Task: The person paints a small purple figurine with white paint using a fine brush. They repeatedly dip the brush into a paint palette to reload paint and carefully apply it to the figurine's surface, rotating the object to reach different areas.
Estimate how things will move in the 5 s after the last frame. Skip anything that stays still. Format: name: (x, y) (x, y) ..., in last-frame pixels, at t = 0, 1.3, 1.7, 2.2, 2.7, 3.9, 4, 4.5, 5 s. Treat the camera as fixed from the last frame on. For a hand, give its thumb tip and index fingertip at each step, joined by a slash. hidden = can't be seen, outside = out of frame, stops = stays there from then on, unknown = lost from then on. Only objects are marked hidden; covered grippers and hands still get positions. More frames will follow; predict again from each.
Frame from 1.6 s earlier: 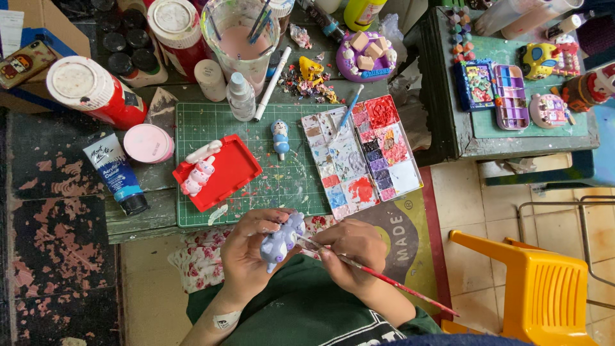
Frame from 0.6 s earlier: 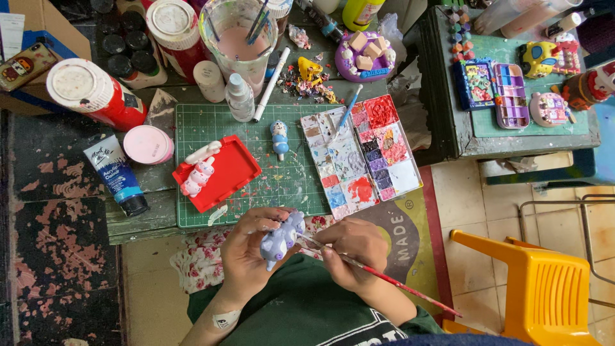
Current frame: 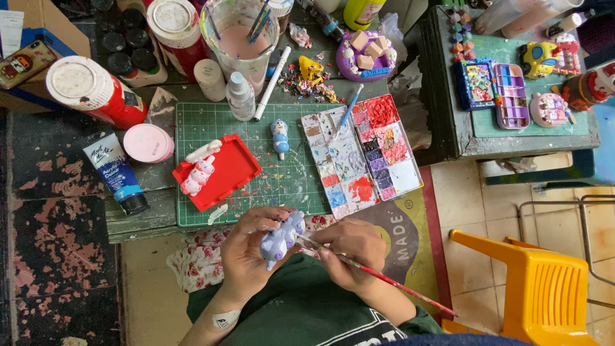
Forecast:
purple figurine: (283, 238) (281, 239) (280, 238) (274, 211) (279, 214) (285, 219) stops
red-handled fine paintbrush: (377, 275) (378, 279) (377, 276) (402, 251) (377, 256) (377, 259) (377, 259) (378, 258) (383, 258)
left hand: (299, 251)/(278, 226) (297, 250)/(276, 225) (297, 250)/(275, 226) (277, 234)/(275, 199) (271, 229)/(286, 203) (283, 237)/(291, 212) (284, 238)/(291, 211) (281, 238)/(290, 210) (279, 239)/(290, 215)
right hand: (321, 245)/(335, 246) (322, 246)/(335, 250) (322, 244)/(335, 246) (365, 228)/(373, 226) (333, 234)/(347, 227) (327, 236)/(339, 231) (327, 236)/(339, 231) (326, 233)/(339, 229) (334, 234)/(347, 229)

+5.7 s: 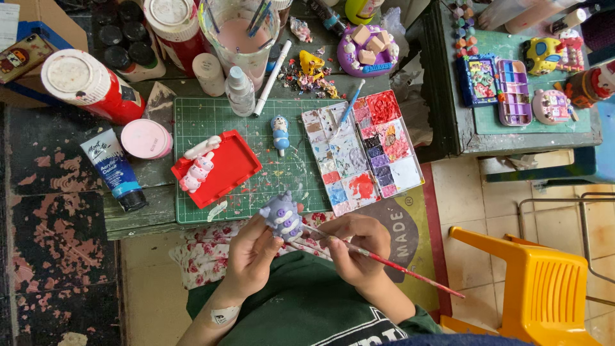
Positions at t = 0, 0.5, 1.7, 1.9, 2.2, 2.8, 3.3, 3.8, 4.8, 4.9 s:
purple figurine: (283, 217) (284, 217) (282, 217) (281, 216) (276, 211) (278, 217) (282, 231) (285, 239) stops
red-handled fine paintbrush: (381, 259) (379, 257) (386, 254) (388, 253) (396, 240) (384, 239) (386, 232) (401, 234) (400, 226) (400, 227)
left hand: (281, 236)/(288, 207) (283, 238)/(289, 211) (283, 238)/(282, 200) (276, 237)/(282, 200) (250, 221)/(278, 201) (254, 226)/(283, 202) (253, 242)/(292, 208) (255, 246)/(301, 214) (262, 243)/(303, 214) (262, 241)/(302, 213)
right hand: (331, 234)/(344, 228) (327, 232)/(341, 227) (339, 231)/(353, 226) (343, 229)/(354, 225) (355, 214)/(360, 207) (339, 232)/(344, 226) (328, 232)/(332, 228) (326, 246)/(329, 239) (321, 247)/(324, 237) (320, 247)/(325, 236)

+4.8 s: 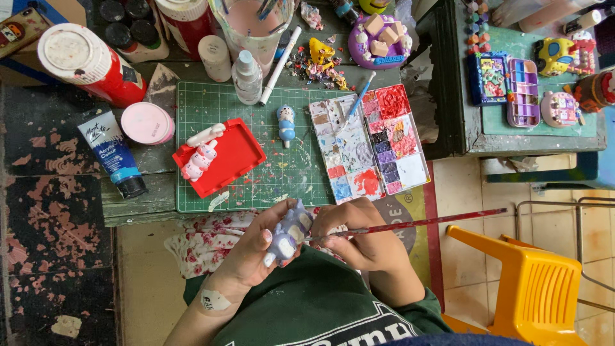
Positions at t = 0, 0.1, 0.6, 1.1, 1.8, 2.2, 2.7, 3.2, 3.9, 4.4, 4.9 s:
red-handled fine paintbrush: (406, 225) (406, 226) (405, 226) (405, 221) (402, 226) (402, 226) (409, 213) (411, 225) (408, 243) (404, 259) (403, 261)
left hand: (264, 236)/(305, 207) (263, 234)/(303, 206) (264, 233)/(303, 205) (262, 233)/(303, 205) (261, 232)/(304, 207) (260, 233)/(303, 207) (263, 234)/(295, 197) (308, 257)/(294, 211) (314, 246)/(283, 227) (311, 242)/(281, 231) (310, 242)/(281, 230)
right hand: (324, 243)/(327, 232) (323, 243)/(328, 231) (320, 240)/(325, 231) (326, 235)/(329, 229) (320, 238)/(324, 230) (321, 237)/(325, 230) (349, 221)/(347, 218) (356, 229)/(357, 223) (343, 239)/(349, 234) (330, 240)/(336, 233) (327, 243)/(335, 236)

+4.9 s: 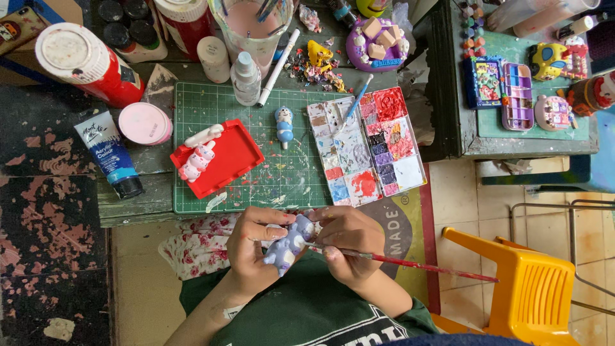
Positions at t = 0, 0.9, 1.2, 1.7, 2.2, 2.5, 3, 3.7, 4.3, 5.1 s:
purple figurine: (290, 244) (265, 210) (263, 197) (276, 196) (283, 207) (284, 209) (290, 224) (293, 223) (289, 223) (287, 219)
red-handled fine paintbrush: (400, 262) (377, 160) (364, 154) (370, 154) (393, 173) (392, 185) (390, 263) (390, 270) (406, 263) (398, 256)
left hand: (308, 243)/(278, 231) (285, 220)/(261, 192) (278, 212)/(256, 179) (282, 211)/(268, 172) (291, 222)/(278, 191) (294, 220)/(274, 192) (299, 228)/(278, 209) (298, 230)/(282, 211) (298, 225)/(278, 208) (295, 233)/(282, 199)
right hand: (324, 244)/(332, 237) (343, 161)/(346, 161) (333, 161)/(340, 159) (335, 159)/(343, 160) (370, 172)/(366, 171) (370, 187)/(370, 188) (336, 233)/(346, 231) (326, 234)/(340, 231) (355, 232)/(368, 229) (348, 235)/(361, 231)

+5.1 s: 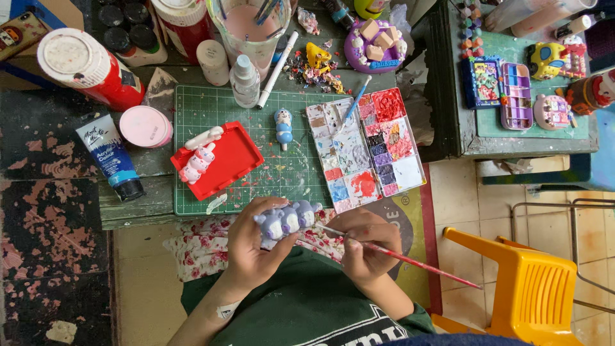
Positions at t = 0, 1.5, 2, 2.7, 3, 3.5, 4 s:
purple figurine: (287, 220) (283, 214) (258, 197) (260, 199) (261, 200) (263, 199) (283, 211)
red-handled fine paintbrush: (398, 256) (383, 228) (382, 194) (370, 193) (378, 194) (372, 201) (389, 225)
left hand: (295, 234)/(282, 200) (272, 223)/(296, 207) (245, 205)/(265, 181) (247, 208)/(269, 187) (248, 207)/(268, 184) (251, 207)/(273, 184) (271, 218)/(293, 192)
right hand: (348, 236)/(361, 231) (339, 217)/(345, 215) (351, 176)/(349, 174) (342, 176)/(343, 176) (346, 175)/(349, 172) (342, 182)/(345, 176) (349, 219)/(353, 216)

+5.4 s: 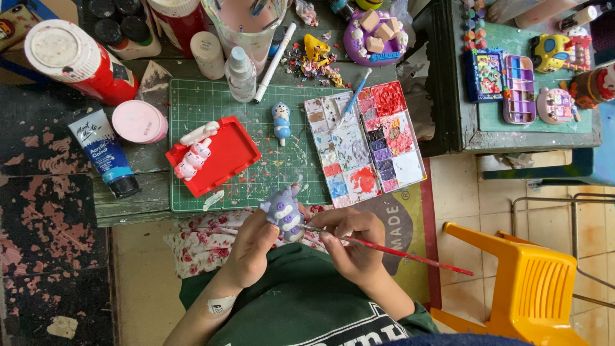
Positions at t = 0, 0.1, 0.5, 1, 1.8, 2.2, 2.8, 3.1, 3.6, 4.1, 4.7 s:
purple figurine: (285, 214) (285, 214) (286, 215) (286, 214) (289, 215) (289, 215) (286, 214) (286, 215) (285, 214) (276, 210) (251, 195)
red-handled fine paintbrush: (384, 249) (384, 249) (385, 249) (389, 248) (389, 254) (389, 255) (390, 250) (388, 252) (389, 250) (416, 223) (382, 170)
left hand: (274, 225)/(295, 199) (274, 224)/(295, 199) (274, 224)/(295, 197) (275, 224)/(294, 200) (276, 223)/(295, 198) (276, 222)/(294, 195) (273, 224)/(293, 199) (274, 224)/(296, 207) (273, 224)/(296, 207) (263, 217)/(290, 192) (237, 203)/(260, 181)
right hand: (324, 231)/(341, 229) (324, 230)/(341, 228) (326, 230)/(342, 227) (332, 232)/(348, 228) (327, 230)/(342, 228) (328, 233)/(345, 232) (332, 229)/(348, 225) (326, 234)/(342, 231) (329, 231)/(345, 228) (366, 192)/(377, 192) (349, 164)/(353, 164)

